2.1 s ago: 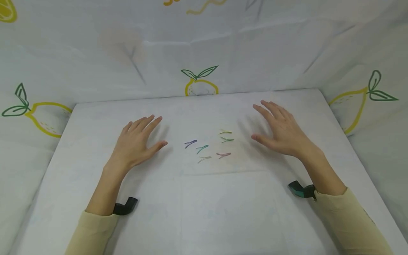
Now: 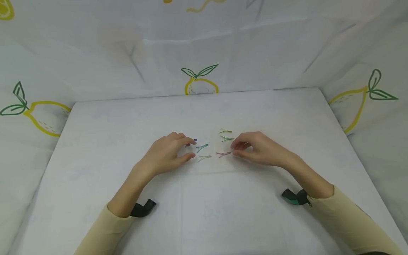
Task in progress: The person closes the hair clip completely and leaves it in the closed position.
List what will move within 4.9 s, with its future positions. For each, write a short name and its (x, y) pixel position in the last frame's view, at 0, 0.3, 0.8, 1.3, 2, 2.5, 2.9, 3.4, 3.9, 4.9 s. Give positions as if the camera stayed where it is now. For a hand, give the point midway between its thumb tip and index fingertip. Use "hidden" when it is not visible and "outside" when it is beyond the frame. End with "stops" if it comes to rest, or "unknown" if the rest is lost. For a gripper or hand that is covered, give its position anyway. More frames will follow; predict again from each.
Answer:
pink snap hair clip: (224, 154) (224, 154) (224, 154) (224, 154) (224, 154) (224, 154) (224, 155) (223, 156) (223, 152) (224, 145)
left hand: (198, 151) (204, 155) (212, 159) (219, 158) (223, 156) (224, 157) (223, 157) (222, 158) (222, 152) (224, 147)

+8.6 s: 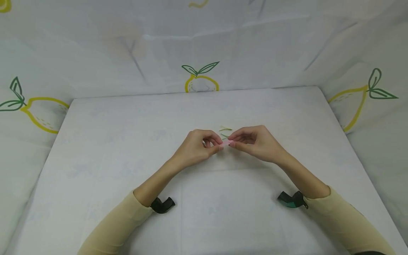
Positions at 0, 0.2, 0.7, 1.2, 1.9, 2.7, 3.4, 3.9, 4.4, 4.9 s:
pink snap hair clip: (226, 143) (226, 143) (227, 143) (228, 143) (230, 146) (228, 151) stops
left hand: (226, 148) (226, 148) (226, 148) (226, 148) (227, 150) (226, 154) stops
right hand: (236, 144) (236, 144) (237, 144) (239, 145) (241, 148) (239, 154) stops

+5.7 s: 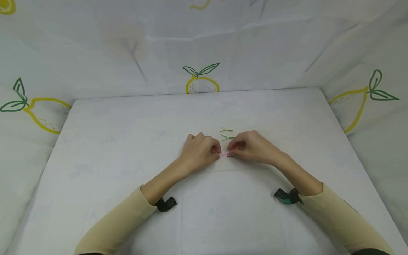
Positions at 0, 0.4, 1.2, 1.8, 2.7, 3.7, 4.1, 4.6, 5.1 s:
left hand: (223, 156) (221, 156) (212, 157) (207, 158) (205, 159) (206, 155) stops
right hand: (235, 153) (231, 154) (222, 153) (217, 154) (216, 156) (218, 152) stops

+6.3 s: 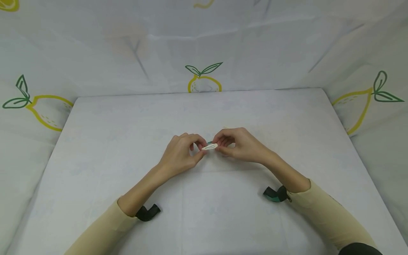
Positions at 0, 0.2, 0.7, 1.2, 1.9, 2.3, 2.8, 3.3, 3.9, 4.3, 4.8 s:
cream white snap hair clip: (210, 147) (211, 147) (211, 147) (211, 148) (211, 151) (211, 153) stops
left hand: (210, 151) (210, 150) (209, 150) (208, 152) (208, 155) stops
right hand: (221, 148) (221, 148) (222, 148) (222, 149) (221, 153) stops

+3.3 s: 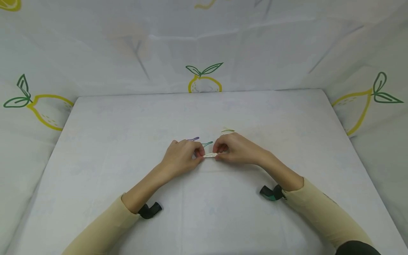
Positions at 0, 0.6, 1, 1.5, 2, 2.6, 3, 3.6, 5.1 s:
left hand: (207, 159) (207, 159) (207, 159) (207, 158) (207, 158) (207, 158) (208, 157) (206, 151) (206, 149)
right hand: (221, 157) (221, 157) (221, 156) (221, 156) (221, 156) (221, 156) (220, 154) (218, 148) (217, 146)

